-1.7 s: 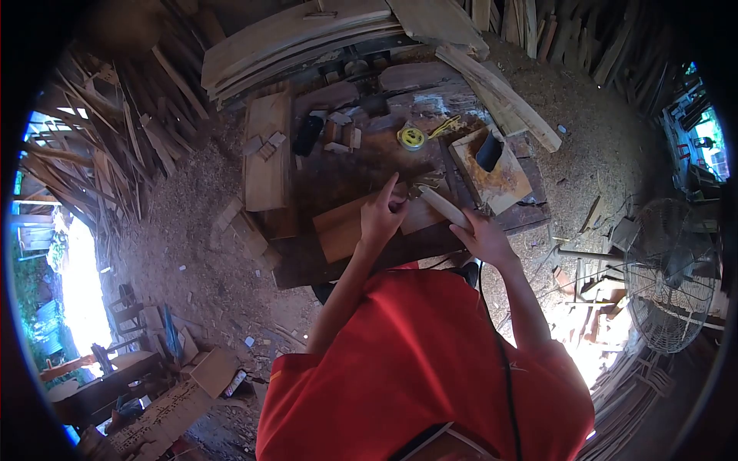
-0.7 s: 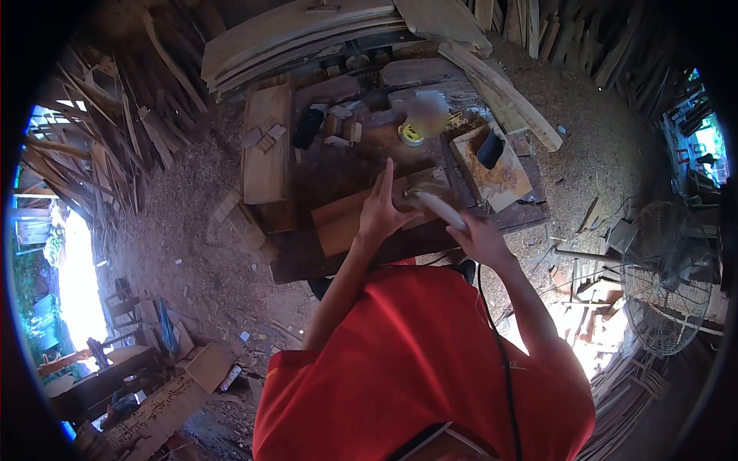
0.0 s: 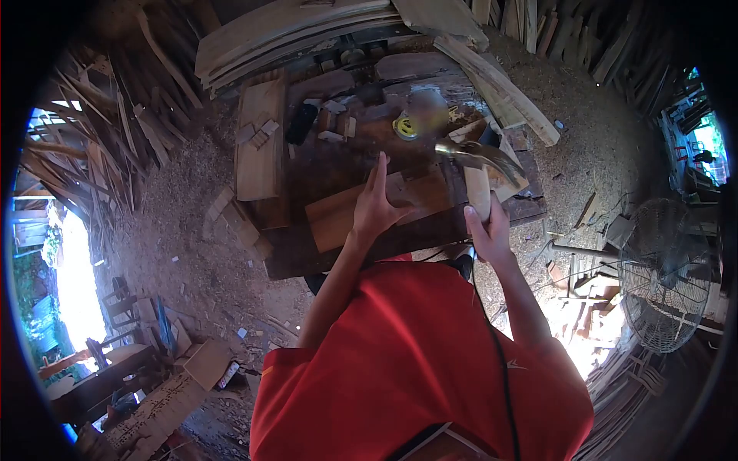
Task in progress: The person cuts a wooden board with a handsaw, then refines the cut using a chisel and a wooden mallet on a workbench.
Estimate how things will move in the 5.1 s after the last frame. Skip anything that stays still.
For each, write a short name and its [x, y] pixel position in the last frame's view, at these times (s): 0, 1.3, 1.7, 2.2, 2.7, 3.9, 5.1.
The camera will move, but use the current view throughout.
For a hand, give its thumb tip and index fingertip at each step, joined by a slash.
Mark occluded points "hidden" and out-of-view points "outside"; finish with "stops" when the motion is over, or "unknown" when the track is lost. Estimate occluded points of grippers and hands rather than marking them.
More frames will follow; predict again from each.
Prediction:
claw hammer with wooden handle: [477, 184] [471, 180] [468, 186] [443, 175] [428, 180] [429, 178] [443, 200]
left hand: [413, 210]/[379, 150] [402, 223]/[371, 172] [403, 222]/[373, 172] [403, 200]/[384, 171] [404, 192]/[390, 173] [401, 198]/[386, 170] [409, 218]/[367, 163]
right hand: [464, 209]/[471, 204] [458, 204]/[467, 202] [454, 211]/[464, 206] [445, 196]/[455, 196] [431, 199]/[440, 191] [433, 199]/[443, 196] [448, 221]/[461, 212]

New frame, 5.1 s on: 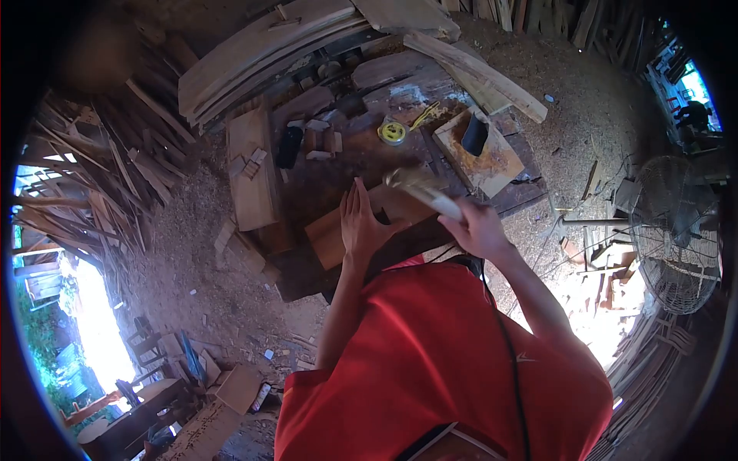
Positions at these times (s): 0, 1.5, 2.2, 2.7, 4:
claw hammer with wooden handle: [436, 201] [434, 195] [426, 180] stops
left hand: [408, 223]/[357, 176] [404, 219]/[360, 176] [396, 197]/[373, 178] [393, 196]/[373, 177] [398, 203]/[395, 196]
right hand: [444, 221]/[456, 210] [441, 215]/[453, 207] [431, 199]/[440, 196] stops

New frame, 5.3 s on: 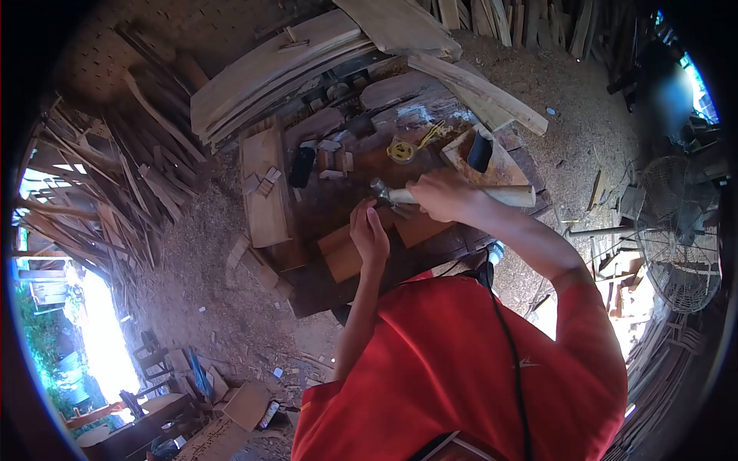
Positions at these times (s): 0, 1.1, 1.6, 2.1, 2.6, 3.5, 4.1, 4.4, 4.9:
claw hammer with wooden handle: [431, 196] [428, 207] [438, 208] [442, 209] [448, 207] [456, 193] stops
left hand: [369, 209]/[373, 201] [377, 214]/[374, 202] [381, 217]/[375, 201] [388, 216]/[381, 201] [391, 211]/[384, 197] [417, 213]/[415, 204] [398, 197]/[399, 195] [410, 202]/[407, 192] [412, 203]/[411, 197]
right hand: [430, 205]/[425, 195] [429, 212]/[421, 200] [447, 212]/[430, 196] [448, 214]/[429, 198] [456, 212]/[438, 195] [455, 209]/[462, 195] stops

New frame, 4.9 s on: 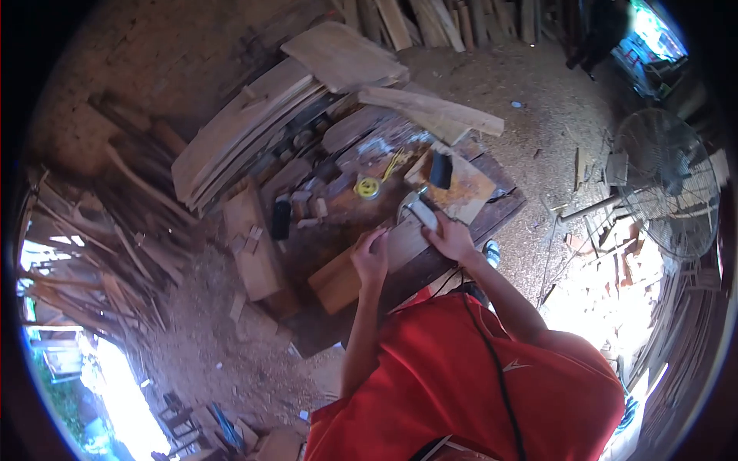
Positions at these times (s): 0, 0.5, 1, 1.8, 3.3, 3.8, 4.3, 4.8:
claw hammer with wooden handle: [427, 217] [429, 220] [428, 220] [432, 218] [427, 244] [425, 246] stops
right hand: [425, 230]/[434, 218] [426, 233]/[438, 222] [426, 234]/[437, 223] [428, 233]/[437, 219] [426, 256]/[432, 246] [424, 257]/[429, 244] stops

